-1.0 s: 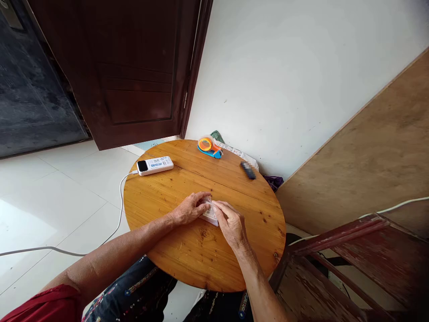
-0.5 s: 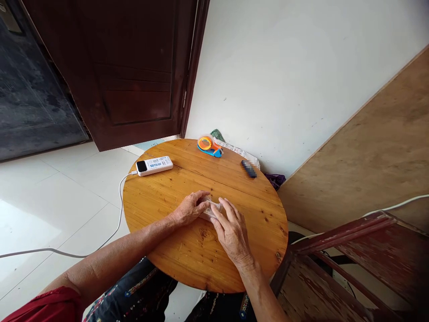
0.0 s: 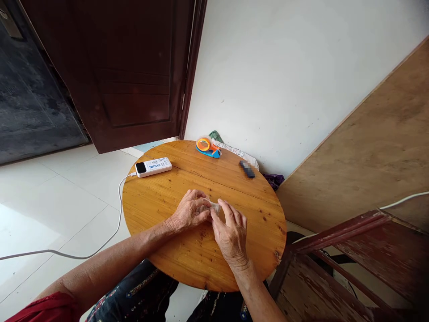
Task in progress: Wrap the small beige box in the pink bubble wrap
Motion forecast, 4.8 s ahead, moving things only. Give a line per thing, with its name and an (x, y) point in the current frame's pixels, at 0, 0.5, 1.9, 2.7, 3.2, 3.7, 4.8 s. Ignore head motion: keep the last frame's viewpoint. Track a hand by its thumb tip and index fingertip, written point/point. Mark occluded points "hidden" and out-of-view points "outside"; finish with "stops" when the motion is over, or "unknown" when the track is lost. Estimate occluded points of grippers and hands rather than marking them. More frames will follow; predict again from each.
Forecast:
left hand: (209, 211)/(211, 206) (209, 211)/(210, 206) (189, 194)/(191, 190) (209, 217)/(208, 197) (205, 206)/(204, 208) (203, 211)/(211, 190) (201, 196)/(195, 184)
right hand: (215, 214)/(210, 209) (214, 215)/(211, 214) (235, 212)/(232, 207) (216, 195)/(219, 201) (227, 174)/(224, 179) (213, 197)/(217, 192) (219, 195)/(216, 197)

